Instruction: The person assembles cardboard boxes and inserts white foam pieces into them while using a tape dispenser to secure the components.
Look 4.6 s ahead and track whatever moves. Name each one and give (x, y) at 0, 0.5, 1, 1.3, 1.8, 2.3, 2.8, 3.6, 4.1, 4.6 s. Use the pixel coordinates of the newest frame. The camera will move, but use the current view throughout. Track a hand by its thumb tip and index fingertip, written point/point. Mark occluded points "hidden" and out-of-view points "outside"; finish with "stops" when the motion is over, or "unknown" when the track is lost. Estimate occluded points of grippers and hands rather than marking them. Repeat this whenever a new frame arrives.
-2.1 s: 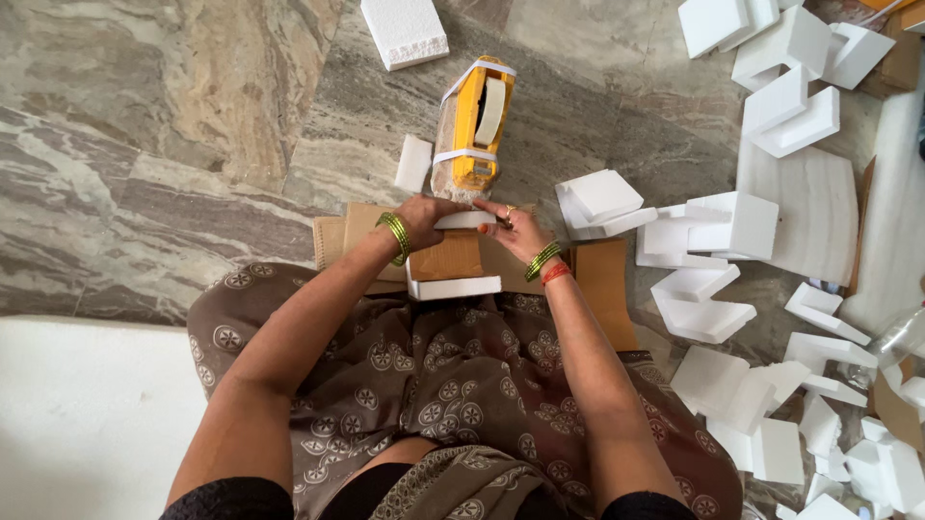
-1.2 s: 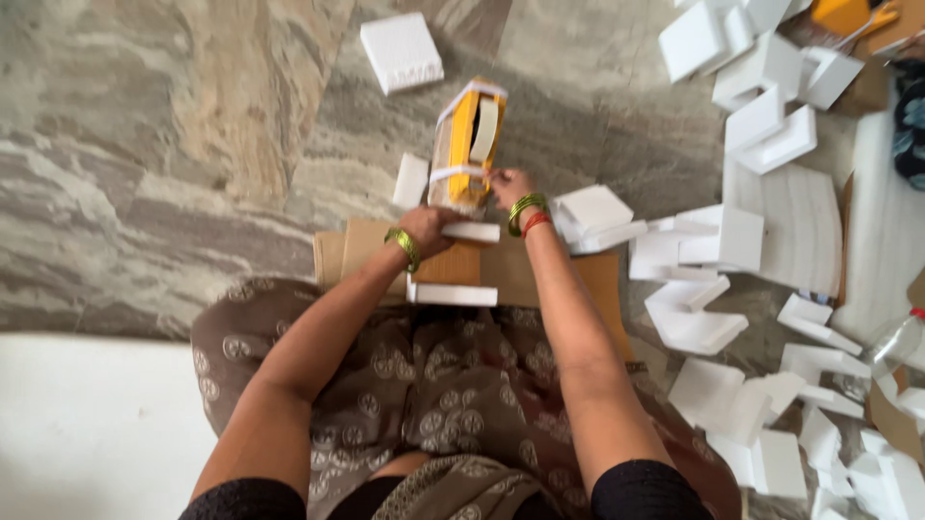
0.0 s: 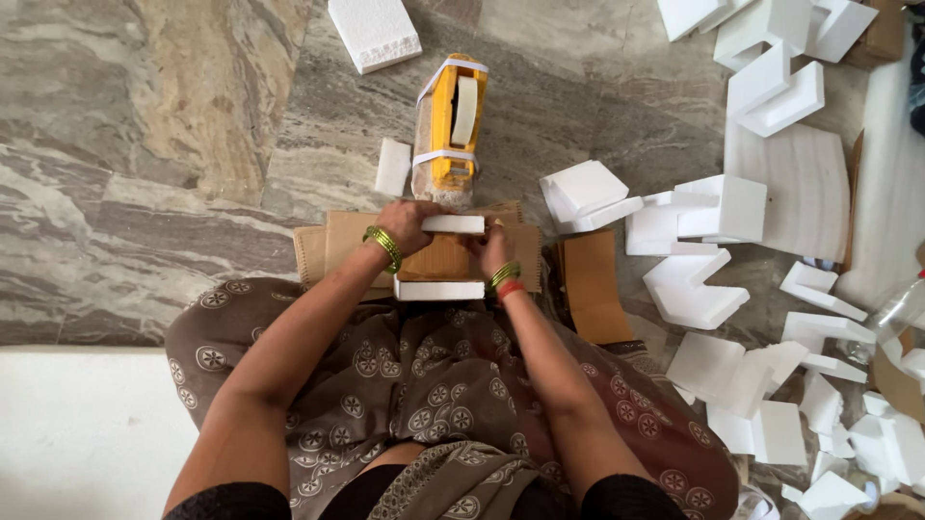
white foam U-piece with cardboard lining: (439, 259) (440, 262) (437, 264) (446, 265) (447, 266) (446, 265) (448, 268) (453, 276) (460, 243) (450, 250)
left hand: (429, 229)/(448, 214) (432, 236)/(449, 213) (440, 240)/(435, 209) (444, 242)/(449, 215) (446, 240)/(451, 219) (445, 247)/(448, 218) (444, 247)/(440, 222) (439, 251)/(433, 225) (432, 236)/(429, 225) (432, 233)/(443, 212)
right hand: (470, 232)/(475, 224) (459, 188)/(456, 192) (467, 219)/(469, 223) (458, 162)/(463, 171) (451, 259)/(449, 262) (442, 254)/(442, 246) (452, 191)/(448, 194) (458, 210)/(456, 209) (492, 270)/(507, 250) (463, 158)/(467, 161)

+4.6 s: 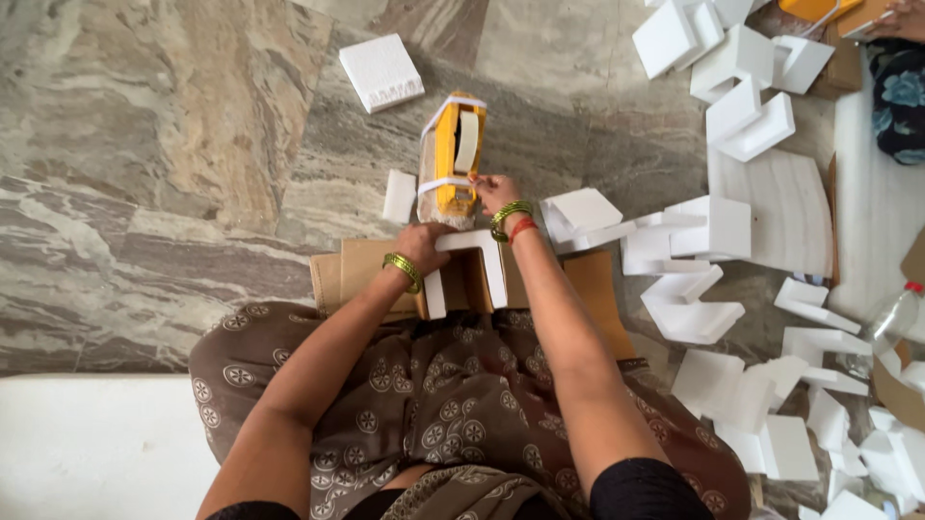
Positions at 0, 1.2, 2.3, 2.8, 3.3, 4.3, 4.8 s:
white foam U-piece with cardboard lining: (464, 267) (466, 265) (464, 276) (463, 287) (258, 208) hidden hidden
white foam U-piece: (652, 247) (652, 247) (652, 247) (652, 247) (671, 223) (555, 253) (495, 243)
tan corrugated cardboard strip: hidden hidden hidden hidden (467, 268) (437, 264) (413, 257)
left hand: (446, 251)/(455, 231) (450, 251)/(458, 231) (446, 257)/(448, 238) (448, 270)/(455, 231) (279, 229)/(259, 214) (378, 270)/(350, 242) (384, 251)/(355, 220)
right hand: (471, 178)/(474, 180) (462, 275)/(461, 270) (456, 200)/(457, 207) (460, 237)/(458, 246) (668, 229)/(659, 212) (544, 249)/(562, 239) (459, 237)/(474, 241)

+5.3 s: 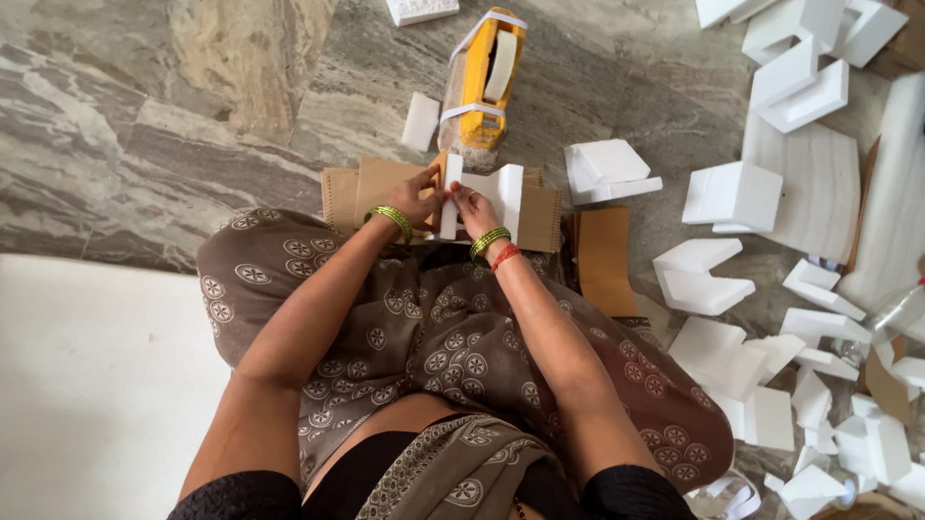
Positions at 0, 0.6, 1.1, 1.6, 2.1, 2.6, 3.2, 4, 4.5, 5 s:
white foam U-piece: (483, 201) (487, 203) (482, 199) (484, 202) (478, 200) (466, 214) (490, 195) (482, 200) (447, 207) (448, 237)
tan corrugated cardboard strip: (499, 214) (526, 218) (532, 216) (523, 217) (511, 211) (482, 223) (475, 238) (475, 250) (474, 268) (472, 284)
orange-brown cardboard sheet: (606, 261) (606, 261) (606, 261) (606, 261) (606, 261) (606, 261) (606, 261) (635, 237) (480, 177) (494, 197)
left hand: (446, 196)/(433, 161) (458, 218)/(444, 151) (456, 209)/(438, 149) (454, 211)/(435, 150) (455, 206)/(434, 144) (444, 197)/(449, 155) (462, 254)/(489, 164) (456, 255)/(485, 170) (466, 249)/(481, 175) (481, 221)/(474, 151)
right hand: (455, 188)/(448, 196) (458, 188)/(455, 187) (454, 185)/(454, 197) (536, 235)/(550, 234) (517, 229)/(515, 211) (499, 225)/(484, 203) (480, 245)/(489, 208) (599, 261)/(657, 234) (478, 201)/(524, 155) (489, 211)/(497, 199)

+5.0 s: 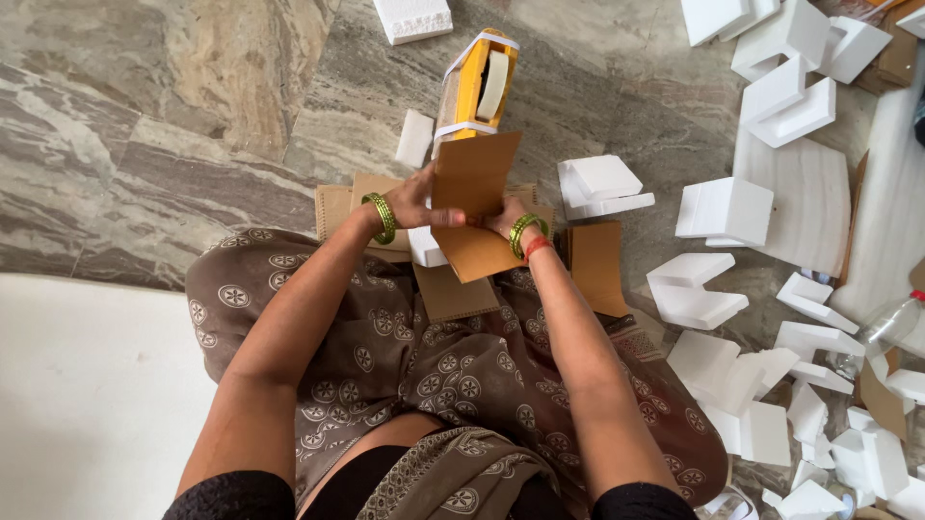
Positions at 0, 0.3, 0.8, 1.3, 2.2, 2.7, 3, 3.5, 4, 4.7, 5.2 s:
white foam U-piece: (428, 246) (439, 249) (456, 233) (460, 228) (463, 215) (453, 217) (451, 216) (455, 229) (468, 293) (463, 221) (460, 227)
tan corrugated cardboard strip: (455, 292) (455, 292) (456, 295) (458, 294) (457, 290) (439, 290) (440, 293) (438, 300) (451, 342) (444, 295) (450, 288)
orange-brown cardboard sheet: (474, 205) (464, 216) (460, 230) (460, 228) (462, 217) (453, 222) (454, 222) (454, 233) (468, 287) (459, 227) (459, 225)
left hand: (460, 230)/(454, 160) (456, 178)/(461, 150) (464, 204)/(467, 175) (453, 198)/(466, 168) (438, 196)/(463, 167) (454, 199)/(472, 172) (456, 195)/(471, 175) (451, 204)/(473, 189) (473, 263)/(489, 245) (458, 198)/(476, 182) (465, 198)/(470, 176)
right hand: (472, 219)/(480, 206) (460, 229)/(462, 206) (475, 229)/(488, 214) (474, 230)/(483, 220) (497, 193)/(505, 193) (484, 135)/(484, 141) (506, 185)/(506, 179) (479, 239)/(487, 225) (497, 263)/(494, 255) (487, 157)/(483, 164) (482, 147)/(479, 155)

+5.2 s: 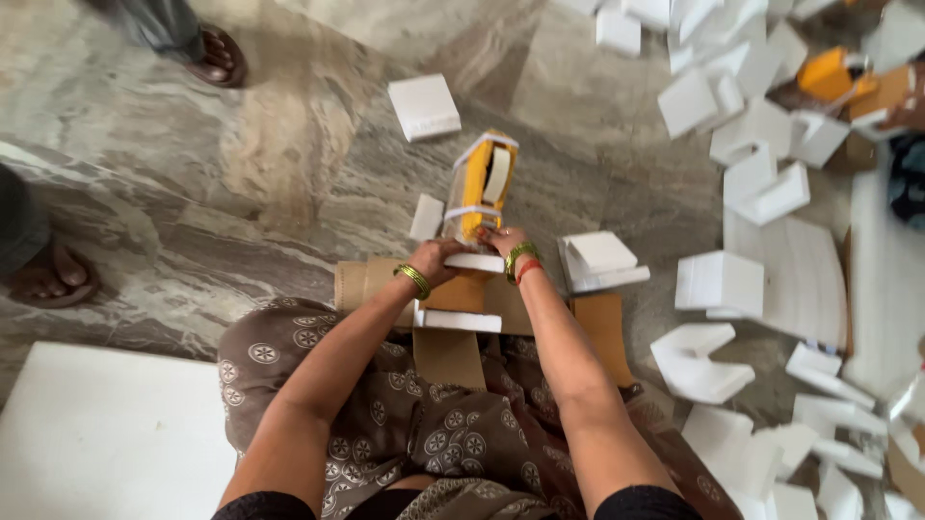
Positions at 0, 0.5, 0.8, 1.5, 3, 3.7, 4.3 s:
left hand: (464, 269)/(468, 249) (463, 276)/(474, 260) (457, 273)/(454, 246) (456, 269)/(467, 244) (461, 283)/(460, 259) (463, 275)/(463, 245) (447, 283)/(410, 257)
right hand: (480, 224)/(478, 231) (473, 256)/(483, 253) (485, 267)/(494, 265) (479, 202)/(481, 209) (478, 234)/(476, 240) (468, 257)/(472, 254) (478, 268)/(490, 247)

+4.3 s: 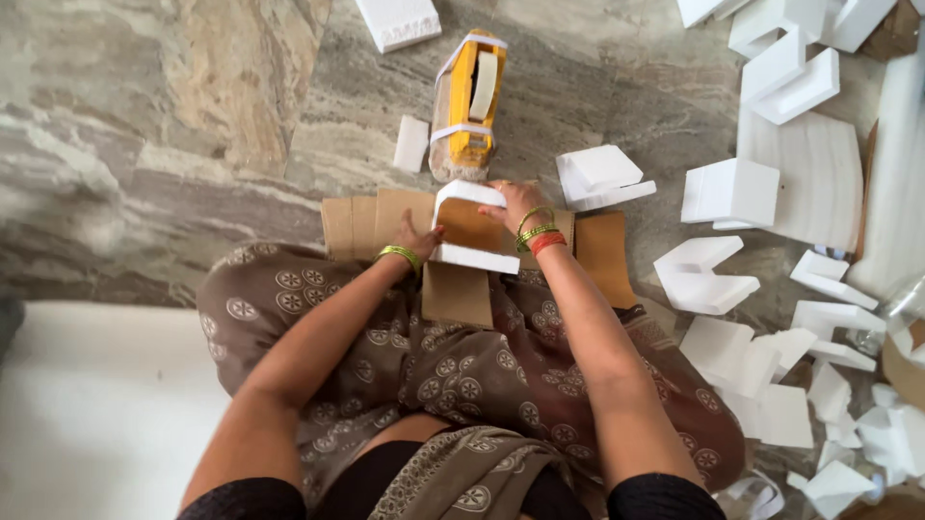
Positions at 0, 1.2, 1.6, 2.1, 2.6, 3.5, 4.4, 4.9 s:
white foam U-piece: (476, 228) (451, 229) (450, 227) (445, 234) (442, 236) (461, 238) stops
tan corrugated cardboard strip: (457, 292) (451, 247) (451, 244) (445, 249) (442, 250) (458, 250) stops
orange-brown cardboard sheet: (474, 227) (449, 229) (447, 228) (444, 234) (444, 236) (459, 238) (454, 240) (463, 240)
left hand: (446, 228)/(403, 203) (437, 200)/(464, 182) (439, 196)/(463, 181) (436, 201)/(462, 188) (431, 202)/(458, 191) (463, 213)/(464, 183) (453, 220)/(467, 186) (453, 216)/(452, 192)
right hand: (478, 211)/(489, 186) (481, 134)/(483, 139) (498, 196)/(497, 190) (477, 209)/(483, 198) (485, 165)/(481, 169) (485, 123)/(487, 127) (462, 231)/(462, 223) (489, 190)/(485, 189)

